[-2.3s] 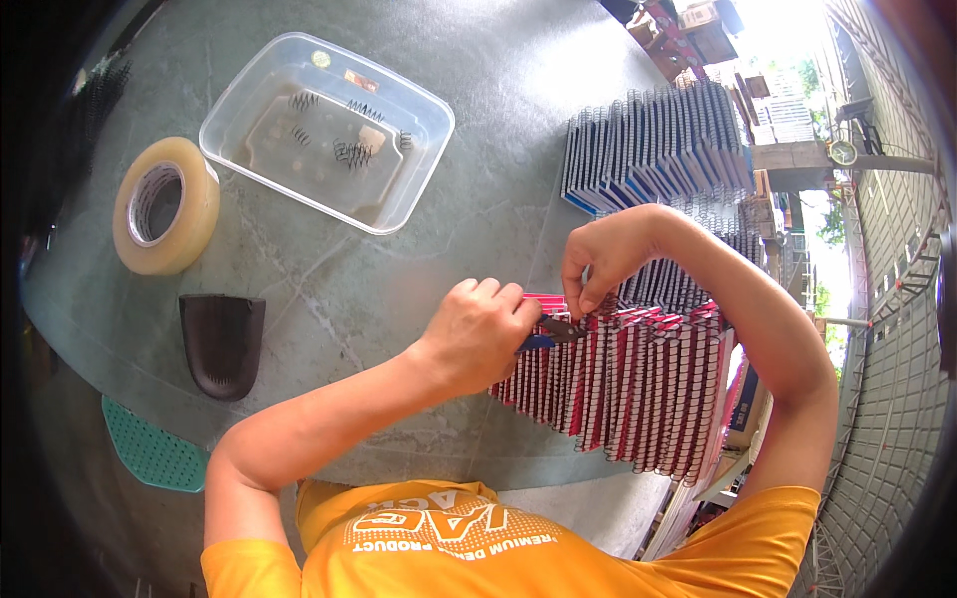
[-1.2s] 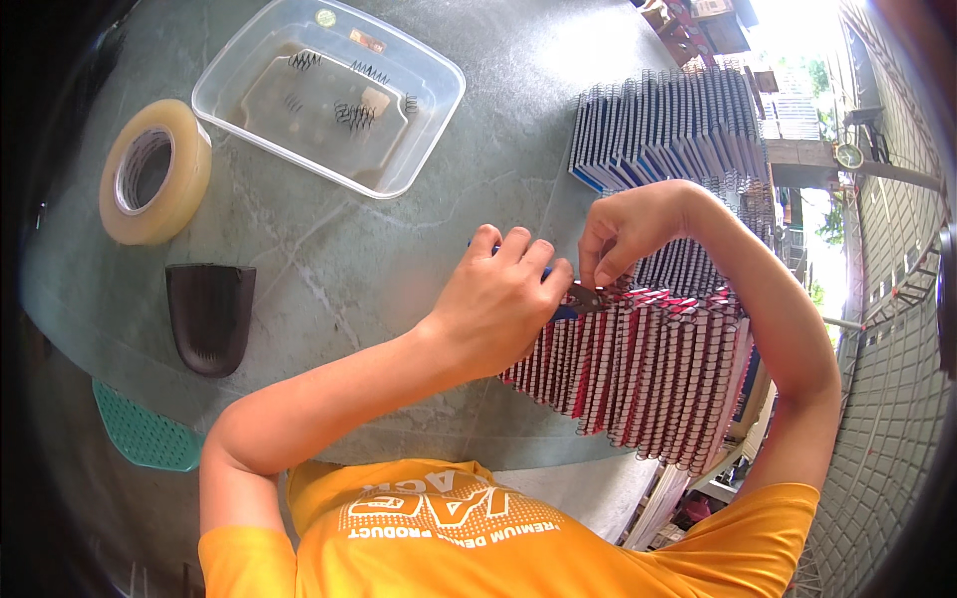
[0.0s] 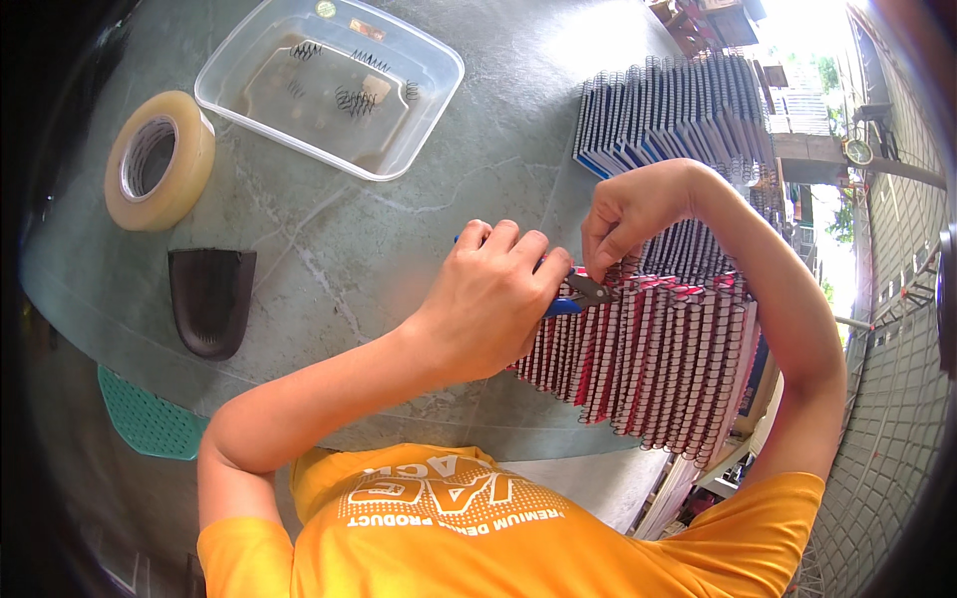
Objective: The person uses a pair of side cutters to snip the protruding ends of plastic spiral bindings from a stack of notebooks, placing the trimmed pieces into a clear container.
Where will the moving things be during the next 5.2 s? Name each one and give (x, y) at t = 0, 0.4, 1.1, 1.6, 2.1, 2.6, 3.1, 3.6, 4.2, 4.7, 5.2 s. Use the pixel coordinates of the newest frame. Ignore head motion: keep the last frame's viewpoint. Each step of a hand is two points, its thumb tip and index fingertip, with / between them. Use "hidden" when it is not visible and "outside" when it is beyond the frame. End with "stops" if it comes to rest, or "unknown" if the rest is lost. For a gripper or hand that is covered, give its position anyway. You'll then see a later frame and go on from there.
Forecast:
blue-handled side cutters: (576, 293) (582, 295) (599, 284) (620, 288) (424, 294) (347, 281) (347, 281) (347, 281) (362, 276) (416, 283) (617, 300)
bunch of black spiral offcuts: hidden hidden hidden hidden hidden (612, 249) (617, 226) (413, 64) hidden hidden hidden
left hand: (522, 304)/(553, 261) (523, 308)/(546, 276) (539, 296)/(557, 270) (564, 291)/(587, 259) (419, 315)/(410, 275) (416, 345)/(434, 309) (429, 217)/(444, 188) (325, 74)/(343, 28) (373, 316)/(366, 243) (389, 305)/(398, 272) (576, 313)/(602, 261)
right hand: (599, 273)/(593, 278) (600, 276)/(591, 280) (603, 278)/(593, 275) (602, 275)/(593, 279) (612, 279)/(591, 274) (621, 282)/(601, 280) (628, 232)/(612, 215) (426, 53)/(404, 11) (664, 322)/(665, 248) (667, 230)/(656, 218) (659, 254)/(654, 269)

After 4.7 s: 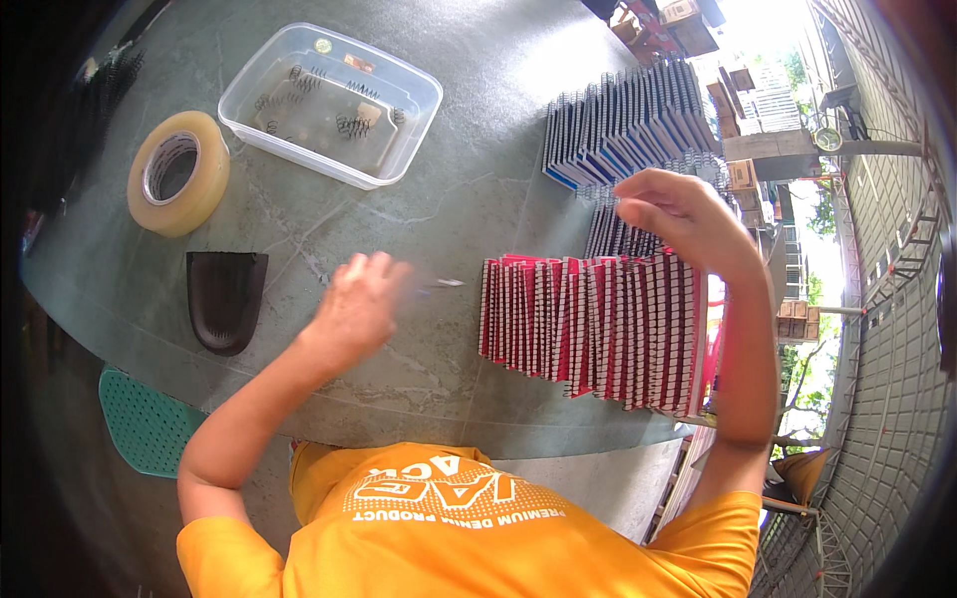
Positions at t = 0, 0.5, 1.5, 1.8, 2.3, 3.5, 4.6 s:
blue-handled side cutters: (410, 287) (585, 278) (592, 272) (590, 272) (588, 276) (601, 274) (627, 262)
left hand: (386, 307)/(393, 277) (551, 296)/(568, 247) (543, 294)/(575, 242) (542, 292)/(574, 241) (542, 295)/(570, 243) (543, 290)/(563, 250) (561, 274)/(590, 216)
right hand: (618, 210)/(613, 208) (616, 233)/(616, 250) (619, 211)/(616, 267) (621, 203)/(613, 266) (618, 207)/(613, 263) (627, 185)/(614, 264) (627, 193)/(611, 246)

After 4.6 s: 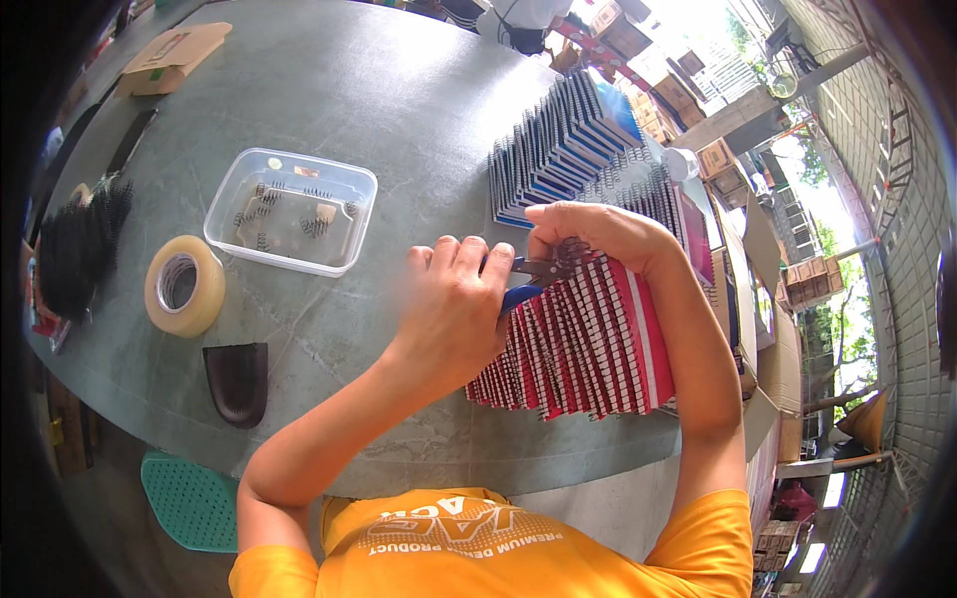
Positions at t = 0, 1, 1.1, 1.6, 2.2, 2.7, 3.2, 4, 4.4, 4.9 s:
blue-handled side cutters: (528, 280) (541, 276) (543, 277) (547, 272) (547, 279) (389, 359) (387, 361) (387, 361) (387, 361) (421, 354)
bunch of black spiral offcuts: (571, 253) (576, 250) (574, 250) (578, 245) (572, 247) (557, 264) (522, 198) hidden hidden hidden
left hand: (498, 308)/(505, 249) (502, 295)/(512, 243) (503, 295)/(515, 247) (512, 290)/(520, 234) (521, 300)/(514, 262) (386, 371)/(377, 339) (503, 207)/(532, 247) (339, 158)/(338, 146) (383, 365)/(375, 315) (429, 347)/(430, 365)
right hand: (529, 217)/(536, 270) (529, 183)/(535, 273) (529, 183)/(537, 272) (528, 174)/(531, 269) (521, 219)/(533, 267) (554, 269)/(547, 271) (541, 192)/(522, 184) (671, 123)/(608, 107) (645, 271)/(621, 226) (622, 262)/(607, 241)

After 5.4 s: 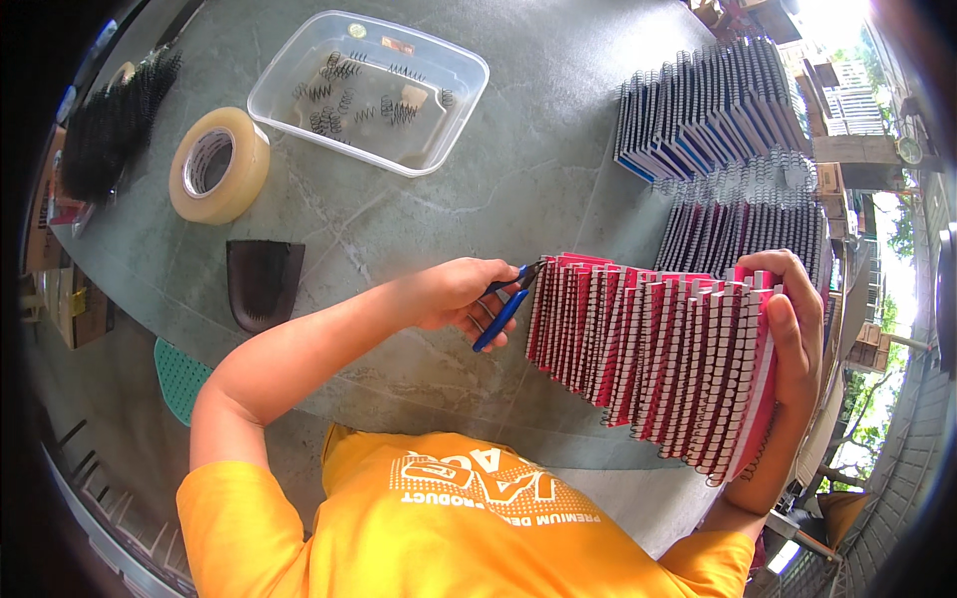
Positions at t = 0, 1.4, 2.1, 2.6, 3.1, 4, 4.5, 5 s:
blue-handled side cutters: (510, 296) (504, 311) (530, 285) (517, 301) (515, 290) (519, 306) stops
left hand: (508, 272)/(511, 297) (524, 292)/(516, 315) (532, 298)/(514, 295) (525, 273)/(534, 301) (524, 265)/(530, 294) (527, 283)/(540, 316) (520, 283)/(545, 319) (516, 279)/(546, 317)

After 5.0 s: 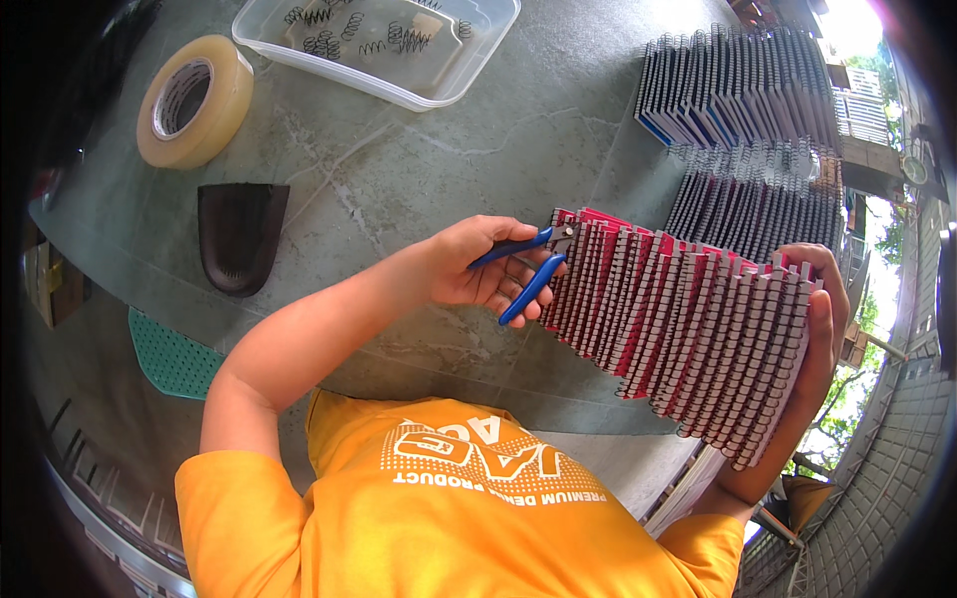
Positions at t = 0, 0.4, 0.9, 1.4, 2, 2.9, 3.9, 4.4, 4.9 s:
blue-handled side cutters: (534, 262) (530, 259) (531, 251) (537, 268) (537, 266) (534, 257) (513, 270) (524, 273) (527, 269)
left hand: (528, 231)/(558, 274) (524, 229)/(559, 271) (526, 225)/(553, 267) (534, 243)/(543, 275) (531, 235)/(556, 276) (528, 230)/(564, 271) (517, 240)/(533, 271) (526, 233)/(547, 270) (531, 238)/(551, 274)
right hand: (834, 288)/(786, 258) (835, 288)/(787, 256) (834, 291)/(787, 257) (834, 290)/(786, 257) (834, 292)/(788, 256) (838, 288)/(791, 253) (798, 300)/(776, 264) (804, 305)/(783, 271) (815, 299)/(778, 266)

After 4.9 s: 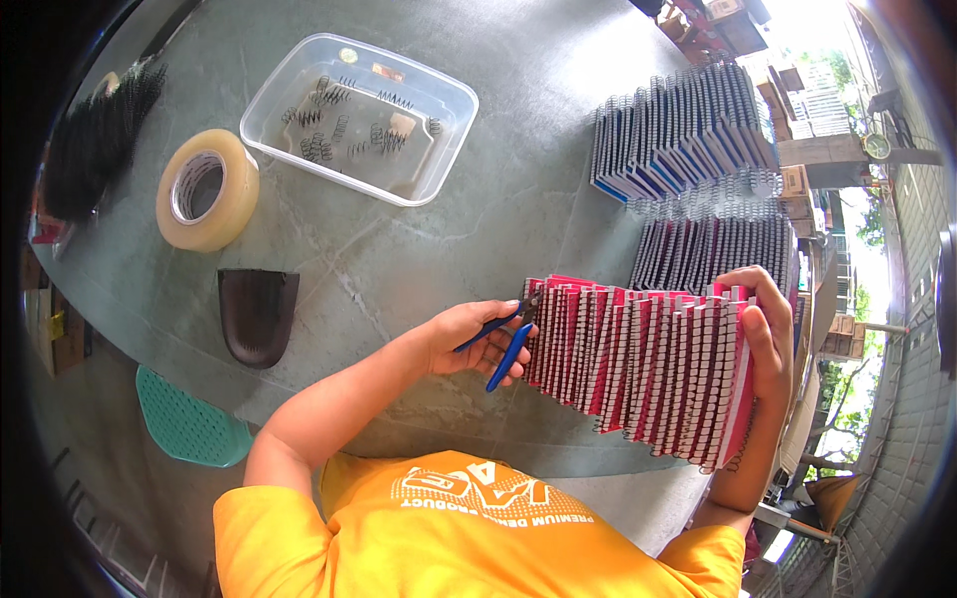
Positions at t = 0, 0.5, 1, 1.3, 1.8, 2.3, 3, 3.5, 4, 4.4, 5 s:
left hand: (509, 306)/(530, 335) (517, 301)/(534, 331) (509, 300)/(540, 331) (510, 300)/(543, 331) (513, 300)/(533, 334) (510, 296)/(541, 327) (516, 307)/(523, 336) (515, 301)/(530, 331) (516, 301)/(532, 330) (511, 300)/(540, 330) (509, 305)/(552, 321)

